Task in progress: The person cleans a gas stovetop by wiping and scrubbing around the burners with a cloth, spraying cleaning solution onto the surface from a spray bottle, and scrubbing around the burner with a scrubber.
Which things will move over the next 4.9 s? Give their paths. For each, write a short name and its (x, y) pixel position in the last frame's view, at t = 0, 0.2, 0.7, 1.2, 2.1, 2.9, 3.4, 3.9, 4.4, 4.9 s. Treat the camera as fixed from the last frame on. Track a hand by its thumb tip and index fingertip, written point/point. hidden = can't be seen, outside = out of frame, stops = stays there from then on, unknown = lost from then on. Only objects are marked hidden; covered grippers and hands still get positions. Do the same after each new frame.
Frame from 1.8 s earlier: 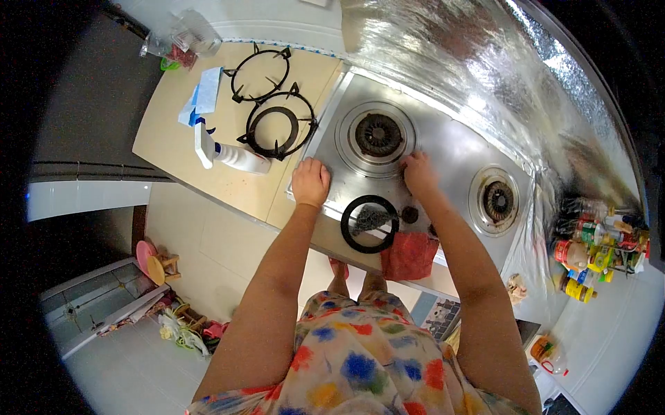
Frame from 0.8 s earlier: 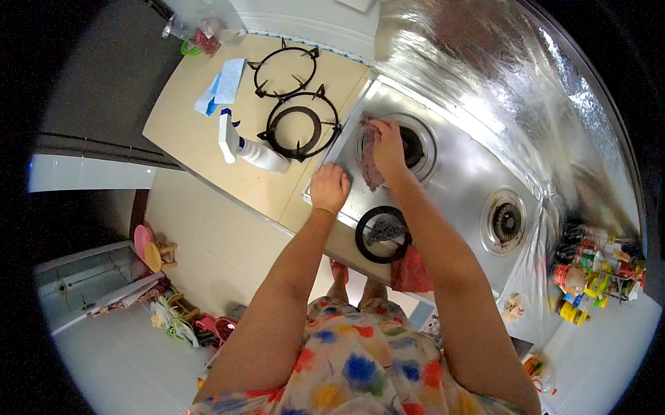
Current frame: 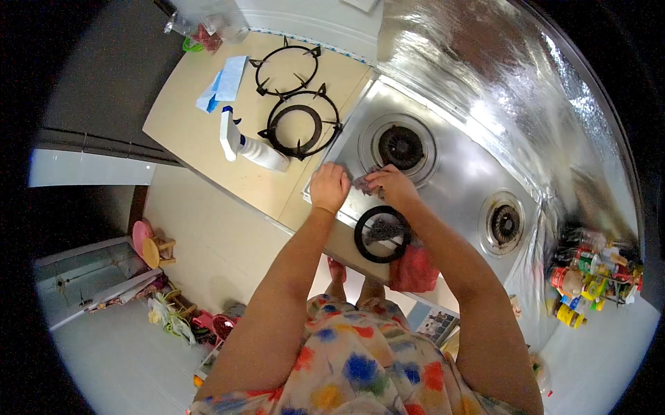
small mauve rag: (367, 183) (390, 194) (449, 173) (403, 113) (408, 184) (432, 175) (377, 178) (409, 181) (404, 183) (358, 140)
right hand: (381, 192)/(369, 186) (399, 198)/(393, 196) (456, 170)/(453, 169) (413, 118)/(407, 116) (415, 192)/(407, 187) (436, 184)/(434, 173) (380, 185)/(379, 173) (411, 188)/(411, 179) (408, 186)/(407, 183) (362, 147)/(362, 136)

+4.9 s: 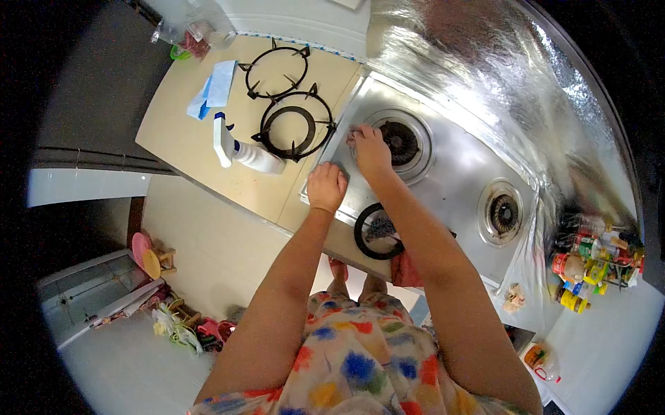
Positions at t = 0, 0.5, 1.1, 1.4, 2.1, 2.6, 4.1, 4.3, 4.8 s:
small mauve rag: (352, 138) (362, 168) (418, 190) (422, 195) (440, 196) stops
steel wool scrubber: (380, 227) (380, 227) (380, 227) (380, 227) (405, 205) (376, 196) (338, 161) (326, 191) (352, 202)
flat black burner ring: (379, 231) (379, 231) (379, 231) (379, 231) (376, 231) (286, 208) (277, 205) stops
left hand: (341, 174)/(336, 172) (341, 173)/(337, 171) (340, 173)/(336, 174) (335, 189)/(335, 191) (358, 229)/(349, 220) (271, 221)/(260, 216) (328, 222)/(323, 209) stops
right hand: (357, 145)/(357, 134) (367, 179)/(362, 168) (423, 198)/(416, 193) (424, 211)/(417, 201) (403, 217)/(407, 199) (382, 208)/(380, 192) (338, 165)/(341, 164) (328, 187)/(331, 185) (355, 200)/(357, 199)

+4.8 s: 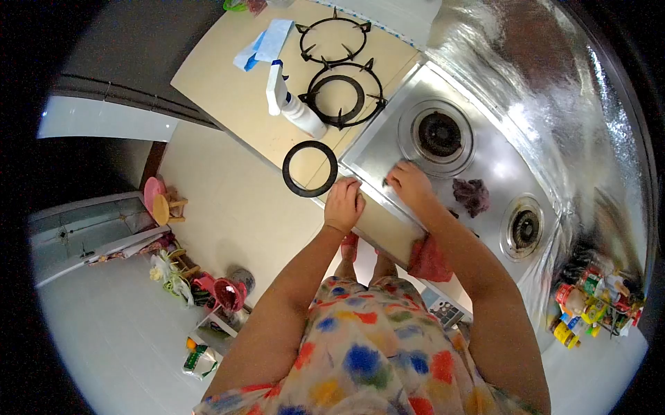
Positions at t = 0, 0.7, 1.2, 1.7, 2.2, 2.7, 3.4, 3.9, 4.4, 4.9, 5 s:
white spray bottle: (296, 110) (296, 110) (269, 109) (379, 203) (526, 244) (526, 252) (519, 232) (502, 279) (476, 294) (456, 300) (457, 306)
red cloth: (429, 259) (429, 259) (429, 259) (429, 259) (429, 259) (429, 259) (429, 259) (437, 255) (392, 227) (398, 233) (401, 235)
left hand: (359, 195)/(358, 183) (298, 122)/(263, 112) (287, 113)/(271, 105) (393, 203)/(378, 173) (526, 266)/(521, 247) (493, 242)/(488, 236) (458, 237)/(453, 233) (438, 266)/(445, 244) (383, 235)/(389, 216) (390, 248)/(398, 232) (396, 253)/(405, 237)
right hand: (391, 181)/(392, 180) (399, 187)/(399, 165) (427, 239)/(427, 225) (432, 261)/(452, 231) (516, 265)/(553, 243) (537, 218)/(540, 205) (532, 192)/(533, 186) (505, 251)/(508, 238) (478, 270)/(488, 252) (453, 270)/(468, 255) (460, 275)/(475, 263)

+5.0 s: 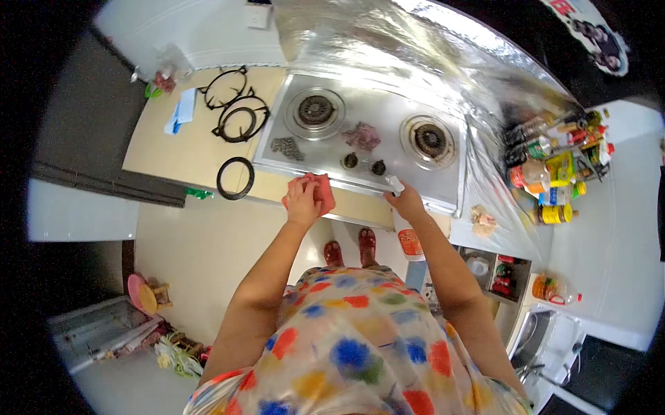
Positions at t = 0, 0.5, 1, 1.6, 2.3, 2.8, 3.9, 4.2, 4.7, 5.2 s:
white spray bottle: (406, 229) (440, 244) (454, 230) (450, 222) (448, 211) (473, 164) (450, 140) (446, 138) (432, 133) (403, 103)
left hand: (318, 204)/(316, 185) (350, 199)/(353, 180) (364, 194)/(368, 177) (366, 191)/(367, 176) (363, 191)/(364, 175) (369, 185)/(371, 168) (395, 165)/(390, 145) (451, 163)/(431, 127) (424, 157)/(411, 127) (350, 146)/(342, 123)
right hand: (383, 195)/(394, 182) (444, 204)/(452, 201) (456, 190)/(462, 188) (437, 183)/(441, 177) (436, 172)/(440, 166) (464, 127)/(469, 131) (439, 101)/(442, 99) (445, 105)/(443, 103) (424, 111)/(428, 94) (408, 59)/(413, 58)

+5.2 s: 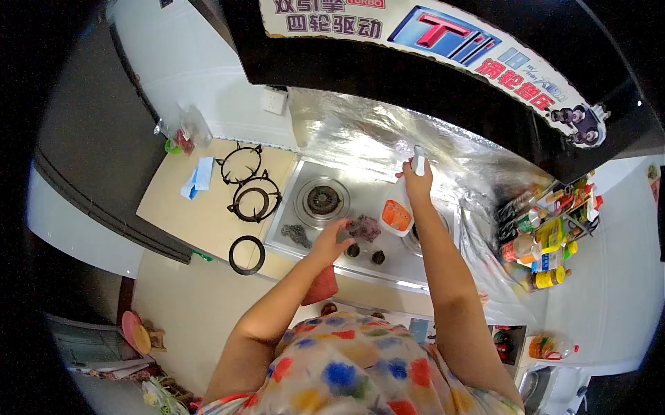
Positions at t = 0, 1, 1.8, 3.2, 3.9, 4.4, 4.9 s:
white spray bottle: (400, 203) (338, 183) (401, 211) (449, 231) (422, 236) (438, 241) (468, 254)
left hand: (353, 242)/(347, 220) (313, 235)/(310, 220) (342, 237)/(340, 223) (381, 252)/(377, 239) (378, 254)/(375, 241) (370, 256)/(367, 243) (403, 257)/(400, 245)
right hand: (405, 162)/(410, 160) (332, 146)/(336, 142) (401, 174)/(407, 172) (447, 195)/(452, 194) (409, 204)/(412, 197) (435, 207)/(441, 201) (469, 226)/(473, 221)

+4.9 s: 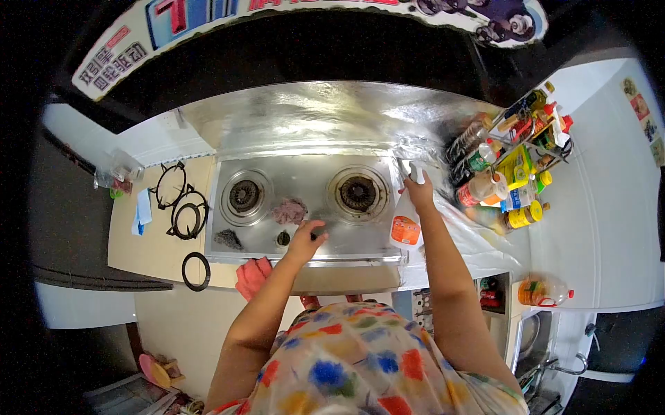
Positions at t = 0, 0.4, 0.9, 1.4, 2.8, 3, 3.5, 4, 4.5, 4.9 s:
steel wool scrubber: (229, 240) (229, 240) (229, 240) (229, 240) (229, 240) (235, 239) (252, 229) (333, 229) (390, 198) (384, 206)
white spray bottle: (406, 215) (412, 193) (401, 164) (408, 192) (439, 201) stops
left hand: (326, 237)/(322, 224) (336, 234)/(331, 221) (335, 230)/(329, 218) (336, 234)/(331, 222) (267, 252)/(262, 240) (228, 250)/(226, 236) (243, 234)/(238, 226) (322, 230)/(321, 222) (345, 254)/(341, 240) (343, 253)/(341, 240)
right hand: (405, 180)/(410, 172) (417, 158)/(423, 153) (402, 131)/(407, 125) (412, 163)/(420, 153) (351, 222)/(354, 215) (309, 229)/(308, 224) (296, 241)/(295, 230) (327, 228)/(334, 221) (389, 199)/(391, 193) (385, 213)/(381, 204)

